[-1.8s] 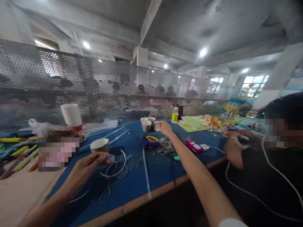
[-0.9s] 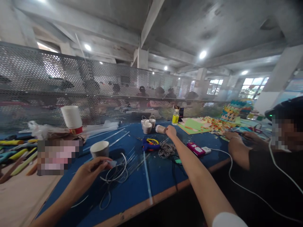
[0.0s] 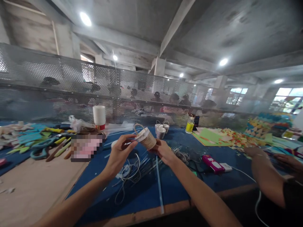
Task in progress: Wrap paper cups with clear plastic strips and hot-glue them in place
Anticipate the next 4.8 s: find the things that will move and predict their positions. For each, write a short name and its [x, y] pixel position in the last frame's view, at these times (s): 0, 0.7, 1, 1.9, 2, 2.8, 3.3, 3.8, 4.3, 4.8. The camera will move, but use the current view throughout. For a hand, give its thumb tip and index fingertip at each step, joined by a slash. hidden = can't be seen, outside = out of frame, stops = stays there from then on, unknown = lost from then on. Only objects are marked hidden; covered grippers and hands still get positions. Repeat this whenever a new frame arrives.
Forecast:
left hand: [137, 141]/[136, 136] [138, 146]/[136, 145] [139, 150]/[139, 150] [139, 153]/[141, 151] [138, 152]/[141, 151] [138, 153]/[141, 152] [139, 153]/[141, 153] stops
right hand: [148, 146]/[151, 144] [155, 140]/[147, 139] [155, 142]/[150, 137] [155, 144]/[150, 138] [155, 143]/[150, 138] [155, 145]/[151, 137] [155, 146]/[151, 137] [154, 147]/[151, 137] [153, 147]/[150, 137] [153, 149]/[151, 137]

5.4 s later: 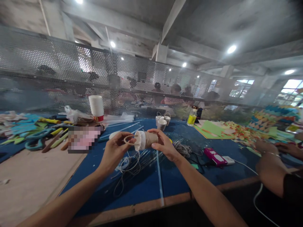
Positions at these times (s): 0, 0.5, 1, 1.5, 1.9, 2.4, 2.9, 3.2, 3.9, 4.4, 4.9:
left hand: [135, 140]/[133, 137] [136, 141]/[134, 139] [137, 143]/[136, 140] [137, 141]/[135, 141] [137, 141]/[135, 141] [139, 145]/[137, 142] [139, 148]/[135, 143] [138, 146]/[133, 145] [139, 147]/[134, 145] [137, 141]/[137, 141] [138, 144]/[135, 145]
right hand: [151, 146]/[148, 133] [152, 147]/[148, 133] [152, 146]/[149, 132] [153, 146]/[150, 131] [153, 145]/[150, 131] [153, 146]/[150, 131] [151, 148]/[148, 133] [150, 149]/[146, 135] [150, 148]/[146, 135] [153, 142]/[148, 134] [155, 138]/[148, 136]

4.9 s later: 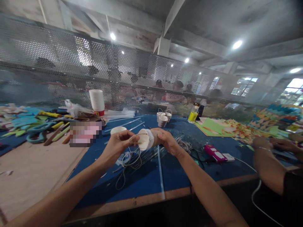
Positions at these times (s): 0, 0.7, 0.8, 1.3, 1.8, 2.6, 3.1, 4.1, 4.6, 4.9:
beige twine-wrapped cup with handle: [148, 139] [148, 143] [149, 143] [149, 143] [148, 144] [146, 150] [177, 117] [177, 128] stops
left hand: [140, 140]/[137, 141] [142, 142]/[136, 144] [142, 142]/[136, 145] [141, 143]/[138, 144] [139, 143]/[136, 144] [141, 141]/[140, 143] [134, 132]/[133, 128] [122, 139]/[112, 126] [123, 137]/[116, 127] [121, 138]/[113, 126]
right hand: [157, 134]/[150, 132] [156, 136]/[148, 138] [156, 136]/[148, 138] [156, 135]/[148, 138] [155, 134]/[149, 140] [152, 146]/[145, 144] [178, 116]/[177, 114] [175, 129]/[182, 124] [155, 132]/[153, 131] [129, 157]/[126, 155]

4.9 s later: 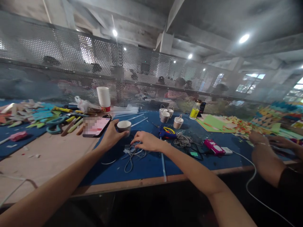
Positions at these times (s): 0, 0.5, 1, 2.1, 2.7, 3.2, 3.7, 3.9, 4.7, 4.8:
translucent white strip: [130, 149] [133, 136] [142, 128] [145, 127] [147, 134] [145, 134] [147, 133] [147, 132] [146, 142] [145, 140]
left hand: [127, 131]/[120, 120] [131, 130]/[132, 126] [138, 125]/[138, 129] [144, 131]/[142, 135] [143, 134]/[142, 138] [142, 138]/[142, 143] [137, 140]/[141, 136] [130, 130]/[126, 116] [127, 131]/[120, 119] [127, 132]/[120, 119]
right hand: [135, 147]/[132, 145] [137, 132]/[138, 133] [153, 117]/[153, 119] [147, 126]/[149, 126] [145, 127]/[147, 129] [142, 132]/[145, 132] [144, 128]/[145, 129] [144, 128]/[146, 128] [142, 136]/[141, 136] [143, 136]/[141, 134]

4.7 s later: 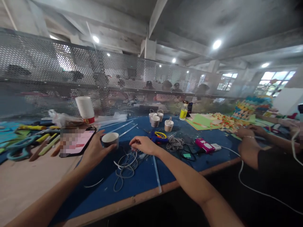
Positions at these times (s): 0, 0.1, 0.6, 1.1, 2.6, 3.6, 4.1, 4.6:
dark twine-wrapped paper cup: [111, 142] [110, 141] [112, 142] [111, 143] [120, 145] [123, 145] [124, 148] [125, 149]
translucent white strip: [135, 153] [135, 150] [136, 150] [136, 150] [132, 148] [125, 142] stops
left hand: [114, 143]/[105, 130] [115, 143]/[106, 131] [117, 145]/[110, 132] [118, 145]/[112, 133] [124, 150]/[126, 146] [121, 147]/[124, 146] [125, 147]/[123, 149] [123, 146]/[121, 148]
right hand: [132, 146]/[130, 146] [132, 145]/[130, 144] [132, 142]/[131, 143] [130, 142]/[131, 139] [125, 141]/[127, 140] [128, 144]/[126, 144] [127, 146]/[126, 147] [128, 142]/[128, 142]

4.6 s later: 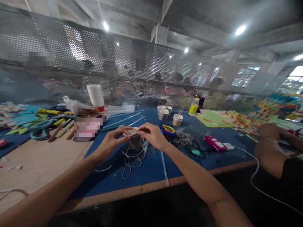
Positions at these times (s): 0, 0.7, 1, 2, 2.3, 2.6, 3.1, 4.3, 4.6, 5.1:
left hand: [132, 136]/[131, 138] [131, 136]/[130, 137] [132, 136]/[131, 134] [130, 136]/[132, 131] [130, 136]/[131, 133] [131, 136]/[131, 135] [133, 136]/[133, 138] [131, 136]/[133, 135] [133, 138]/[133, 138] [134, 139]/[134, 139]

